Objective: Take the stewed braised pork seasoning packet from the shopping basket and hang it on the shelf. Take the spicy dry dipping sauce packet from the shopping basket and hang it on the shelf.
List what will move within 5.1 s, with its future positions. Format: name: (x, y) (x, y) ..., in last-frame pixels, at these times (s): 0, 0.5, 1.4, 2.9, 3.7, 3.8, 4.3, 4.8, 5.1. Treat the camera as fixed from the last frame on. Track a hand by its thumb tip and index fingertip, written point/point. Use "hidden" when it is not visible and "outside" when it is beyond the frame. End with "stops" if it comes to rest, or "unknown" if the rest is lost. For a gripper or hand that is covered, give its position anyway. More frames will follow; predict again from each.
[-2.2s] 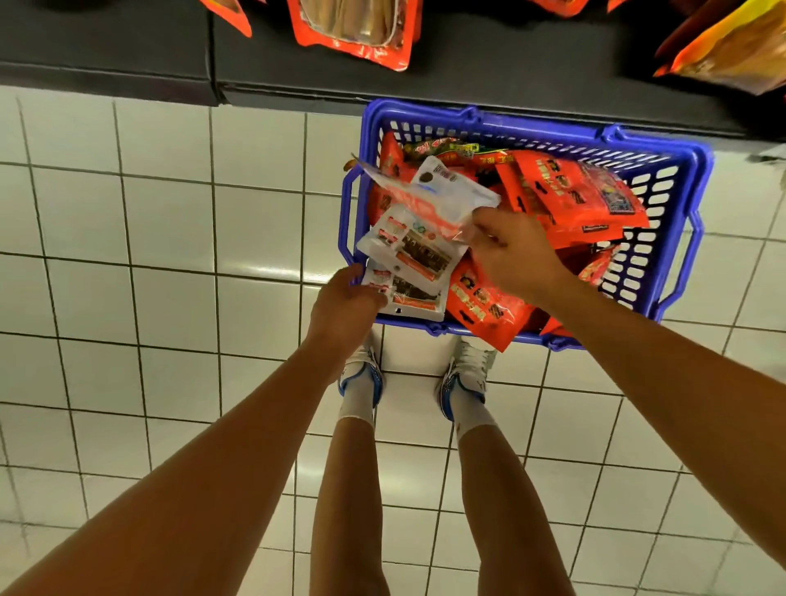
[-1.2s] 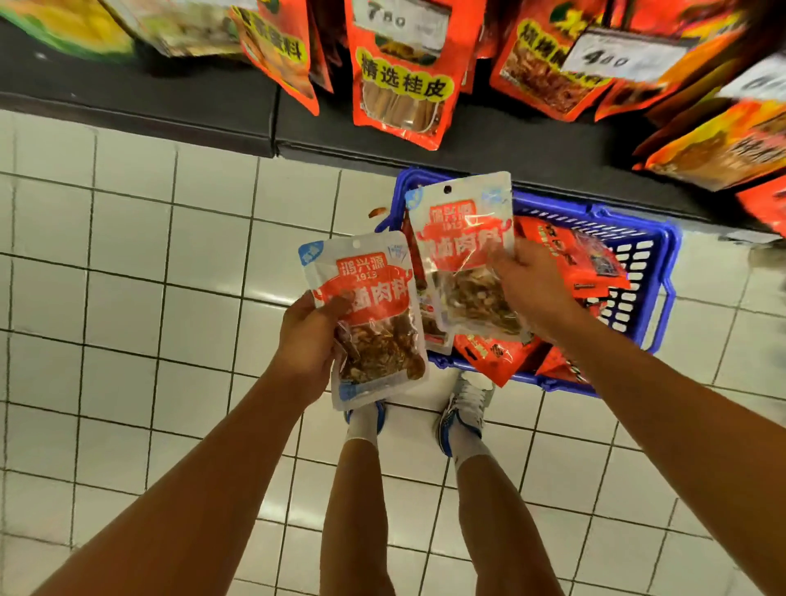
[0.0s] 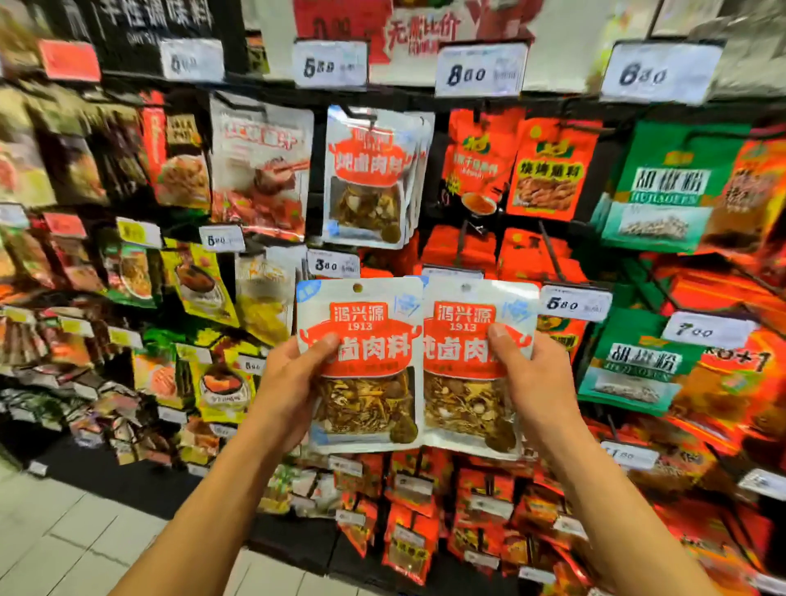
white braised pork seasoning packet: (361, 362) (299, 238) (336, 191) (372, 168) stops
white braised pork seasoning packet: (475, 365) (393, 231) (392, 202) hidden hidden hidden hidden hidden hidden
left hand: (336, 340)/(344, 327) (269, 191)/(282, 189) (311, 135)/(318, 148) (308, 172)/(315, 172) (429, 534)/(438, 538) (428, 577)/(437, 580) outside outside outside
right hand: (490, 328)/(476, 336) (384, 169)/(375, 196) (387, 122)/(378, 158) (443, 185)/(436, 188) (537, 566)/(531, 571) outside outside outside outside

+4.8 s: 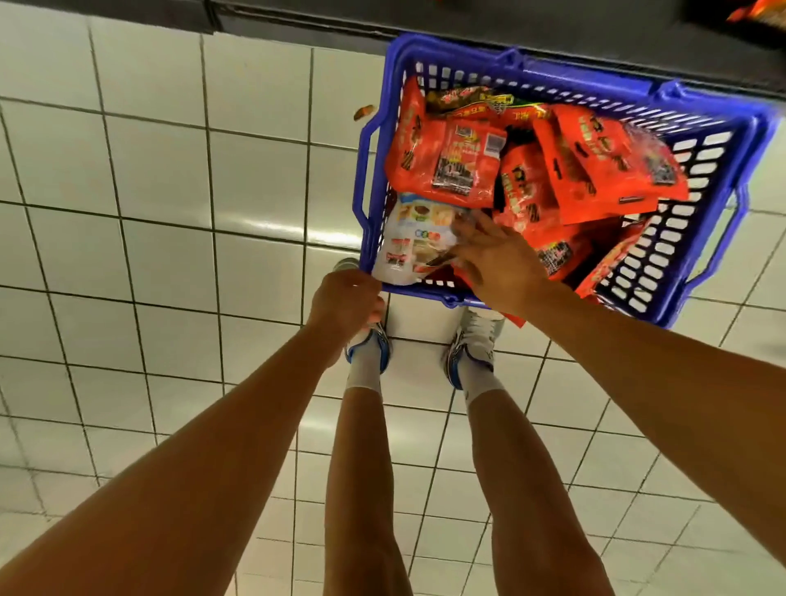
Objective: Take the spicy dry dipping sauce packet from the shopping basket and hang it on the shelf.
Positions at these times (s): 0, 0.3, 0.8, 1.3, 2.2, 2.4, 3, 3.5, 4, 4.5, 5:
white braised pork seasoning packet: (418, 237) (445, 172) (420, 259) (436, 268) (562, 204) (640, 240) hidden hidden hidden hidden hidden
red spicy dipping sauce packet: (610, 261) (610, 261) (610, 261) (609, 256) outside outside hidden hidden hidden hidden hidden
left hand: (375, 284)/(379, 288) (382, 262)/(363, 225) (416, 276)/(406, 258) (434, 281)/(417, 263) (618, 236)/(593, 200) outside/(761, 199) unknown
right hand: (461, 262)/(451, 243) (487, 164)/(473, 172) (525, 239)/(520, 246) (565, 261)/(609, 258) outside unknown

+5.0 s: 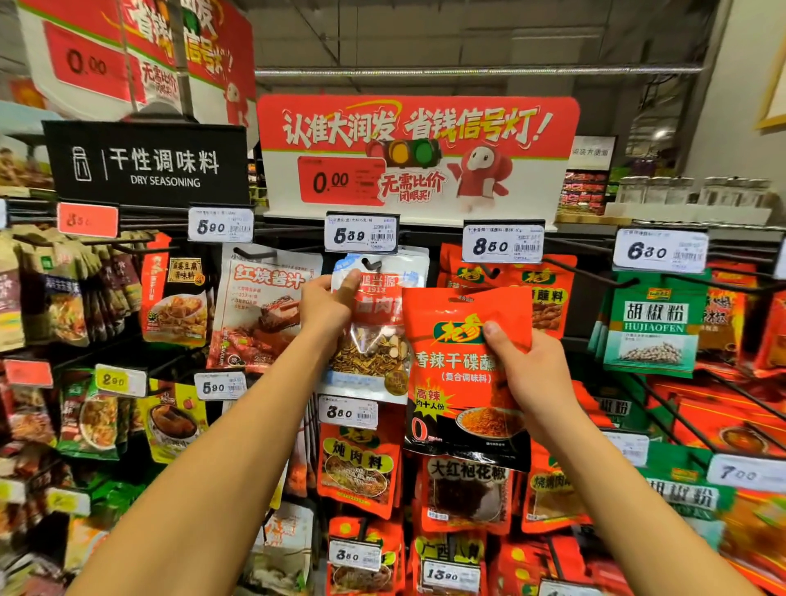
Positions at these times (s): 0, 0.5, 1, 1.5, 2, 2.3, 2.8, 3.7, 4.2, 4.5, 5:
red spicy dipping sauce packet: (467, 375) (486, 382) (493, 354) (493, 352) (487, 344) (480, 321) (483, 309) hidden hidden hidden hidden
left hand: (357, 270)/(356, 287) (352, 295)/(349, 290) (452, 290)/(456, 307) (451, 287)/(456, 311) (451, 282)/(447, 310) (451, 271)/(437, 289) (452, 285)/(452, 296) outside outside outside outside
right hand: (485, 321)/(479, 329) (502, 323)/(494, 334) (515, 296)/(511, 308) (513, 293)/(509, 305) (512, 297)/(511, 315) (500, 322)/(507, 332) (511, 335)/(519, 349) outside outside outside outside

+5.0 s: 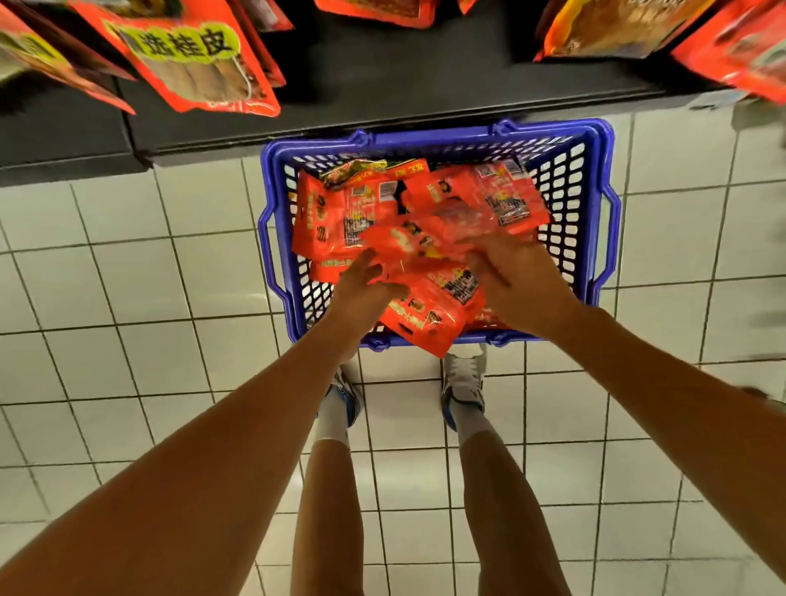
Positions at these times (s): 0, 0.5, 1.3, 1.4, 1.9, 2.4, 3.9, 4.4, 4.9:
red spicy dipping sauce packet: (430, 234) (379, 288) (352, 278) (337, 275) hidden hidden hidden hidden hidden
red spicy dipping sauce packet: (481, 197) (471, 207) (503, 229) (513, 234) hidden hidden hidden hidden hidden
left hand: (407, 294)/(396, 265) (372, 305)/(368, 287) (331, 291)/(330, 264) (308, 294)/(315, 263) unknown
right hand: (472, 252)/(460, 251) (483, 255)/(503, 198) (523, 227)/(508, 206) (536, 225)/(516, 198) unknown

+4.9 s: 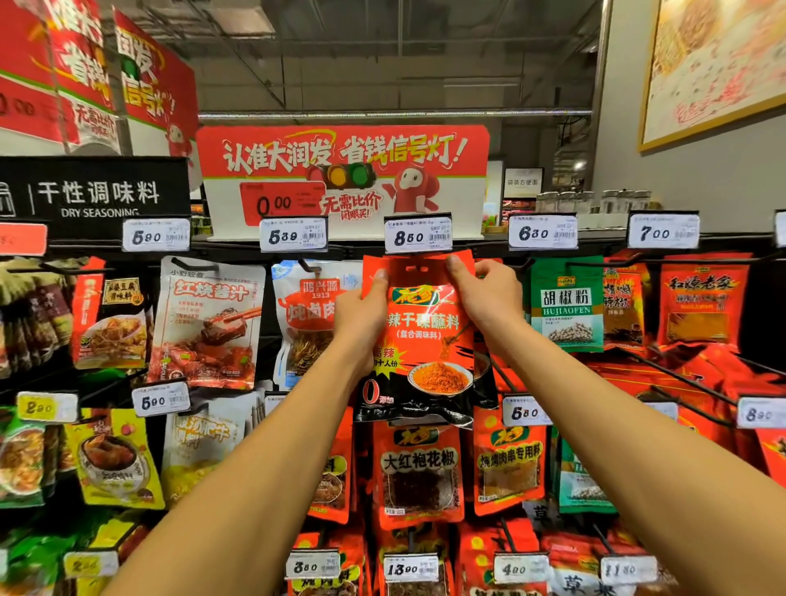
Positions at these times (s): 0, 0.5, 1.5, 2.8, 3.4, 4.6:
red spicy dipping sauce packet: (418, 338) (423, 332) (441, 246) stops
left hand: (384, 268)/(392, 297) (382, 302)/(371, 305) (388, 323)/(378, 327) outside outside outside
right hand: (452, 252)/(459, 285) (447, 290)/(460, 300) (462, 317)/(459, 320) outside outside outside

